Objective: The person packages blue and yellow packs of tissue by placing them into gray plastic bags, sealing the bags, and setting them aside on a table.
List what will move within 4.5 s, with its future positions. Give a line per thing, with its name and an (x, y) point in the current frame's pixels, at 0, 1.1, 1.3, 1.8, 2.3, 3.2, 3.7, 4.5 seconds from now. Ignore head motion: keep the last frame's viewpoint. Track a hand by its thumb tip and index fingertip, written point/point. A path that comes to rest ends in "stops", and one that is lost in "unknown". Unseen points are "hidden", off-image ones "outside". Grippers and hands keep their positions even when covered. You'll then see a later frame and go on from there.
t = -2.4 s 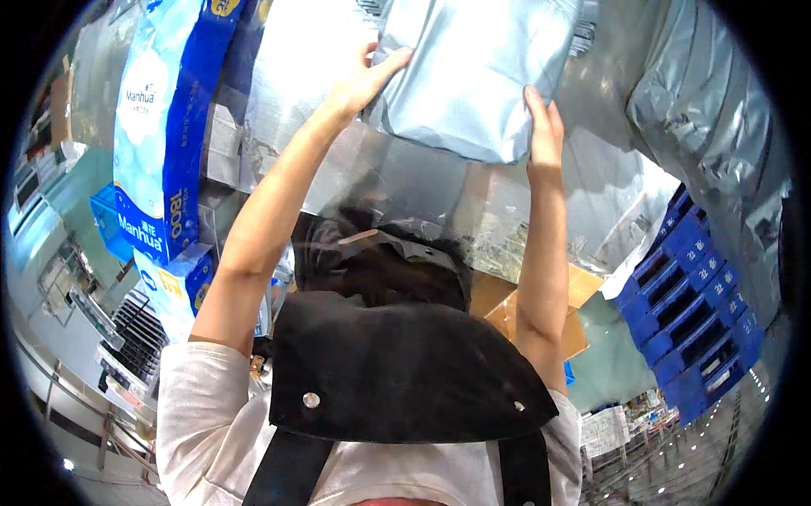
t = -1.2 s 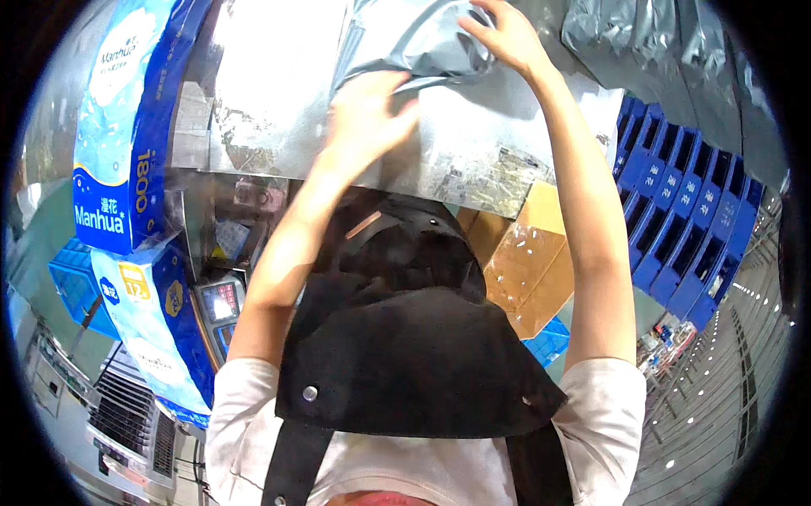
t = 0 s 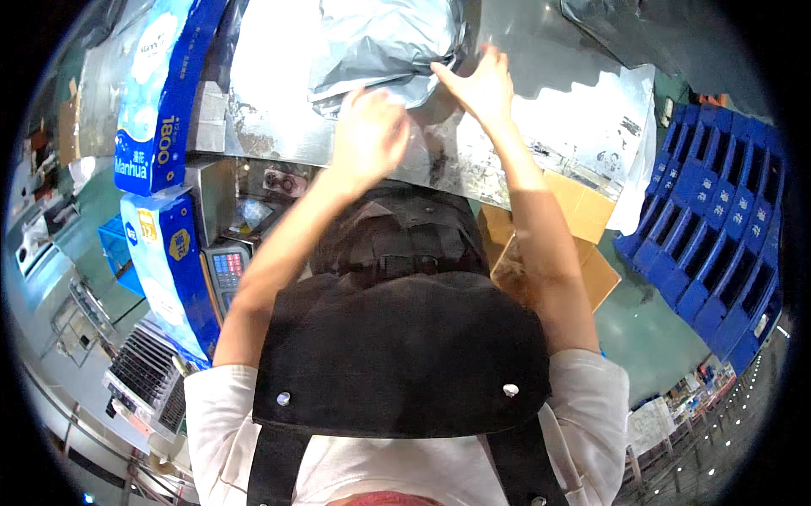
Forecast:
gray plastic mailer bag: (387, 48) (387, 26) (404, 3) outside (380, 24) outside (612, 125) (174, 68)
blue Manhua tissue pack: hidden hidden hidden hidden hidden (511, 131) (631, 471) hidden
left hand: (407, 130)/(405, 115) (445, 61)/(456, 15) (459, 65)/(472, 22) (474, 49)/(471, 11) (381, 9)/(374, 2) outside outside (406, 73)/(458, 66)
right hand: (441, 65)/(489, 39) (458, 58)/(484, 46) (485, 60)/(488, 64) (493, 100)/(493, 101) (483, 154)/(482, 151) (509, 128)/(509, 163) unknown

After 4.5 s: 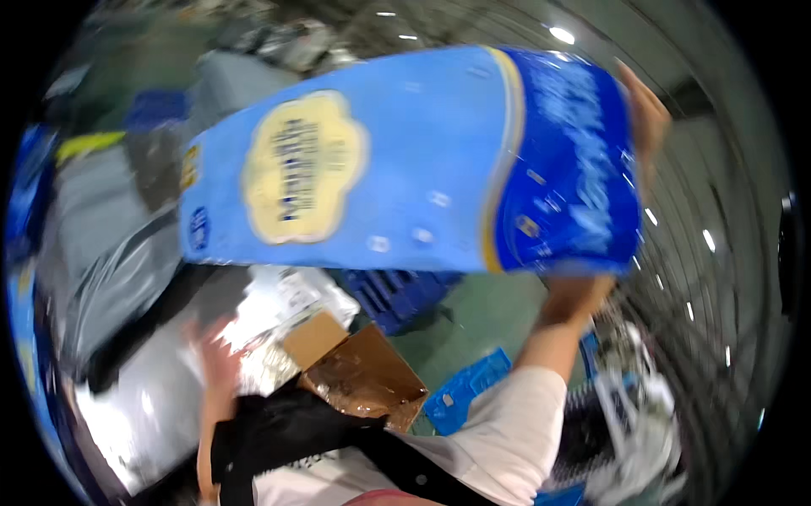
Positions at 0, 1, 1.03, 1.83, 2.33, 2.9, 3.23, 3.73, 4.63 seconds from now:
gray plastic mailer bag: (117, 291) (117, 291) (117, 291) (149, 272) (150, 323) outside outside stops

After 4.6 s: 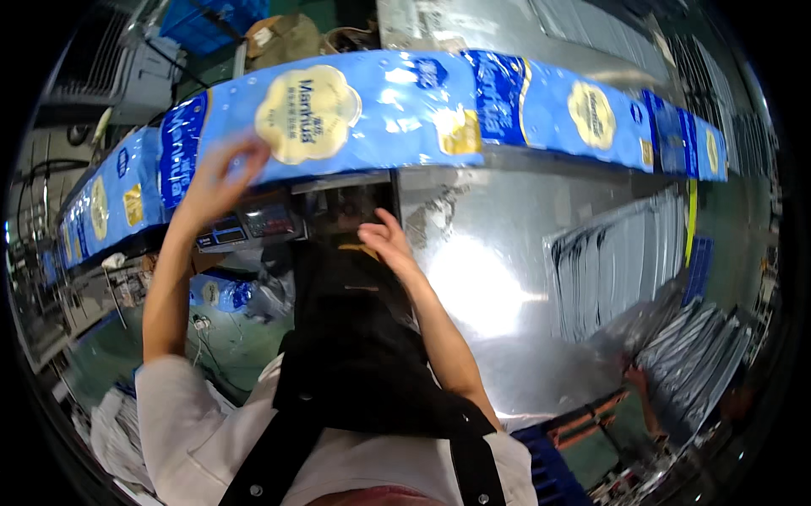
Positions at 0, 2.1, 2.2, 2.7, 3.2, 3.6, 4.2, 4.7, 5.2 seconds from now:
blue Manhua tissue pack: (323, 120) (323, 120) (269, 157) (275, 158) (518, 283) (521, 282) (517, 313) stops
gray plastic mailer bag: hidden hidden hidden hidden hidden (641, 261) (634, 270) (626, 334) (577, 346)
left hand: (261, 162)/(269, 146) (95, 111)/(93, 102) (121, 137)/(121, 133) (144, 114)/(157, 122) (299, 256)/(307, 253) (542, 252)/(554, 238) (602, 242)/(600, 238) (604, 233)/(605, 234) (520, 216)/(520, 211)

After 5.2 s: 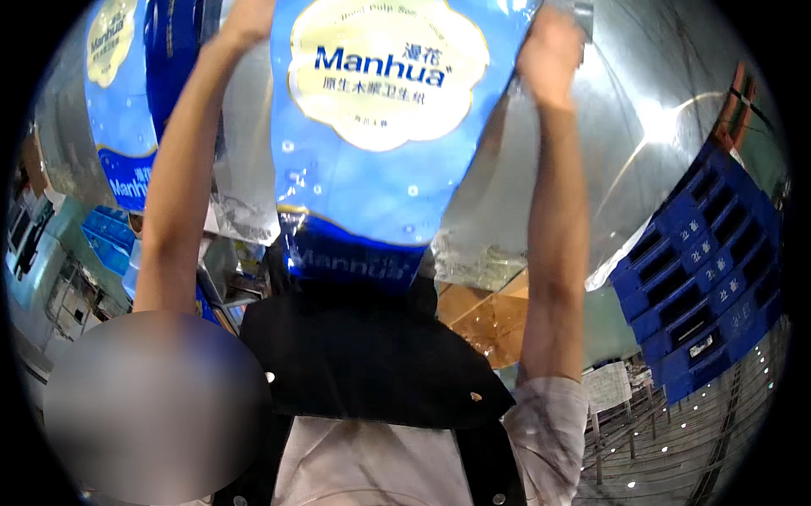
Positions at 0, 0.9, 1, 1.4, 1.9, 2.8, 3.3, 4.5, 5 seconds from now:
gray plastic mailer bag: (568, 15) (374, 195) (382, 203) (372, 195) (381, 177) (383, 191) (408, 122) (680, 105) (680, 105)
left hand: (293, 5)/(292, 1) (304, 195)/(303, 201) (307, 193)/(306, 196) (300, 201)/(303, 203) (295, 178)/(295, 175) (272, 180)/(280, 176) (294, 70)/(316, 66) (111, 229)/(105, 225) (116, 264)/(119, 223)
right hand: (526, 32)/(537, 27) (435, 216)/(446, 220) (393, 213)/(405, 208) (355, 196)/(363, 186) (390, 244)/(391, 239) (497, 223)/(490, 216) (503, 118)/(504, 101) (292, 256)/(288, 224) (193, 289)/(201, 267)

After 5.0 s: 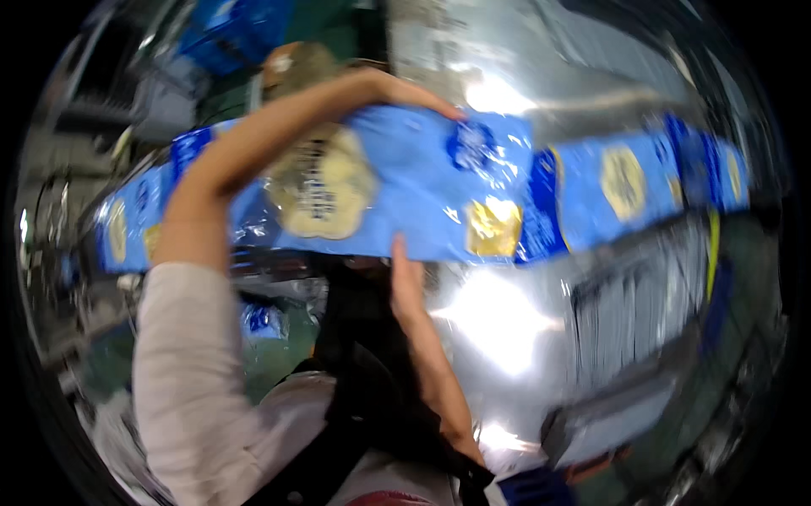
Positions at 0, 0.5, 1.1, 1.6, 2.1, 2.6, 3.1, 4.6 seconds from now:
blue Manhua tissue pack: (348, 183) (584, 455) (553, 354) (573, 351) (605, 355) (559, 358) (564, 345) hidden
gray plastic mailer bag: hidden hidden hidden (666, 303) (662, 294) (658, 309) (654, 326) (519, 375)
left hand: (454, 116)/(460, 108) (561, 466)/(718, 368) (514, 342)/(513, 318) (577, 289)/(571, 280) (627, 266)/(640, 242) (619, 264)/(622, 258) (629, 270)/(634, 270) (445, 310)/(434, 310)
right hand: (401, 236)/(398, 226) (642, 499)/(672, 463) (518, 390)/(522, 378) (581, 397)/(583, 396) (664, 329)/(655, 338) (644, 327)/(639, 330) (645, 348)/(645, 346) (478, 349)/(485, 344)

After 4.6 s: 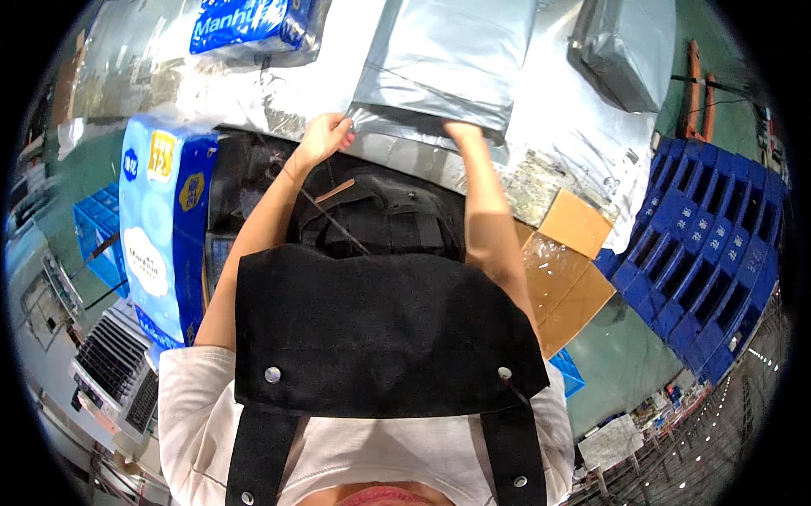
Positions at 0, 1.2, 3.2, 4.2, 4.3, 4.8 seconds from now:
gray plastic mailer bag: (450, 63) (432, 86) (442, 65) (647, 60) (650, 54) (659, 6)
left hand: (353, 119)/(354, 131) (336, 106)/(333, 107) (333, 90)/(341, 84) (633, 10)/outside (646, 8)/outside (664, 52)/(646, 7)
right hand: (432, 106)/(439, 99) (396, 131)/(401, 128) (511, 139)/(505, 132) (690, 121)/(677, 104) (690, 97)/(678, 81) (681, 80)/(704, 101)

